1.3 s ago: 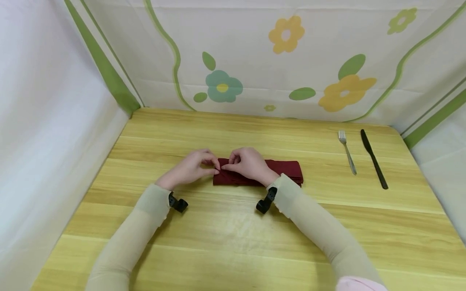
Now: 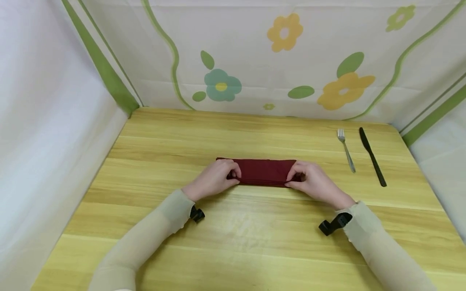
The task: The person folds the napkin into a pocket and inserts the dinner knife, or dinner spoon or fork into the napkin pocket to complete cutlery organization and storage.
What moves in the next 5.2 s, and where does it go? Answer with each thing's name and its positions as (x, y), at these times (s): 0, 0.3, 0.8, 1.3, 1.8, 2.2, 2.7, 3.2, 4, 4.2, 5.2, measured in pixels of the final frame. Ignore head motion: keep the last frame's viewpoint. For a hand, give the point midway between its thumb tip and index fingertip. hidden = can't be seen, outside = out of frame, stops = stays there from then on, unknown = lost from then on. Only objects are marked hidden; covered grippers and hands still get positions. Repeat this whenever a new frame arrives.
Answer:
left hand: (239, 181) (238, 185) (238, 182) (220, 174) (225, 170) (228, 180) (230, 180) (235, 181) (234, 179) (232, 180) (222, 173)
right hand: (288, 185) (289, 189) (292, 191) (291, 190) (291, 189) (295, 187) (299, 182) stops

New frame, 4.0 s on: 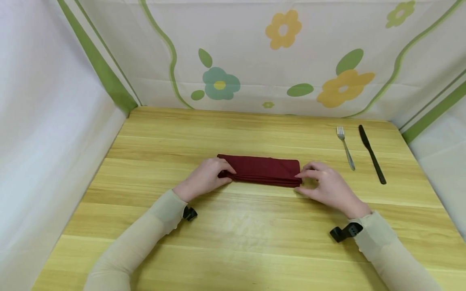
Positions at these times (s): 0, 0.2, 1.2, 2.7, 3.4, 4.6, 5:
left hand: (233, 179) (231, 179) (221, 173) (222, 150) (222, 155) (225, 167) (225, 168)
right hand: (297, 184) (294, 183) (297, 182) (303, 159) (293, 158) (292, 168) (291, 167)

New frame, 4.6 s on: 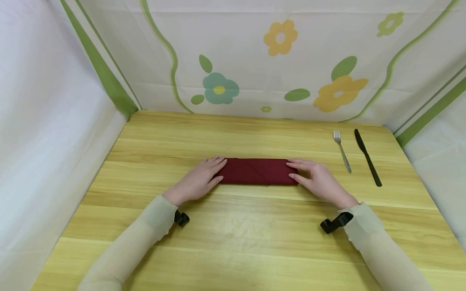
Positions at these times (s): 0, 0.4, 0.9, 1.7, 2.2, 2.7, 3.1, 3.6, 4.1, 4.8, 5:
dark red cloth napkin: (256, 171) (256, 171) (255, 171) (258, 167) (263, 172) (264, 172) (264, 172) (262, 173) (261, 172) (261, 164) (262, 164)
left hand: (225, 169) (225, 170) (222, 172) (231, 189) (246, 202) (250, 195) (254, 200) (266, 214) (263, 216) (262, 199) (262, 199)
right hand: (290, 170) (289, 169) (296, 173) (296, 155) (293, 149) (289, 158) (284, 151) (269, 144) (270, 159) (274, 151) (285, 148)

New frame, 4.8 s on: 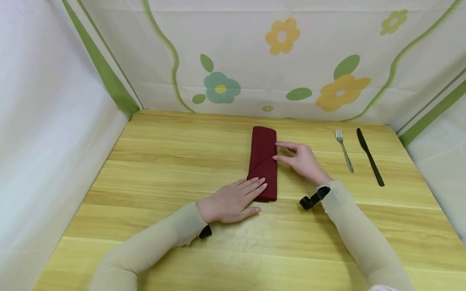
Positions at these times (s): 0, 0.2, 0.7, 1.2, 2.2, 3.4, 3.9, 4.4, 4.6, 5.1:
silver fork: (344, 150) (344, 150) (344, 150) (344, 150) (343, 150) (342, 156) (338, 147) (317, 141) (304, 142) (280, 146)
right hand: (276, 151) (287, 148) (324, 141) (350, 148) (346, 150) (344, 156) (338, 147) (318, 145) (305, 148) (279, 154)

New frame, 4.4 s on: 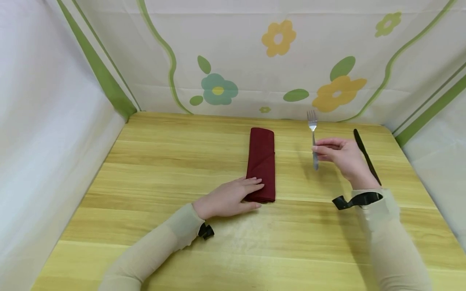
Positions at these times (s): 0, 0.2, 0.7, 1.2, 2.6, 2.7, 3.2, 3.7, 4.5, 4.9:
silver fork: (314, 141) (301, 142) (277, 146) (267, 148) (278, 136) (277, 136) (268, 134) (260, 142) (256, 152) (255, 154)
right hand: (315, 145) (302, 149) (276, 155) (266, 154) (284, 123) (282, 123) (272, 121) (262, 131) (256, 146) (256, 144)

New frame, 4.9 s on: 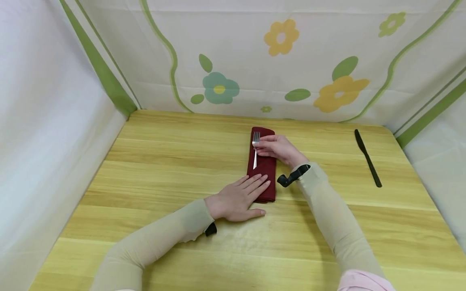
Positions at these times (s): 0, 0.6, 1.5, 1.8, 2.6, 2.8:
right hand: (257, 143) (259, 135) (260, 145) (259, 146) (269, 138) unknown

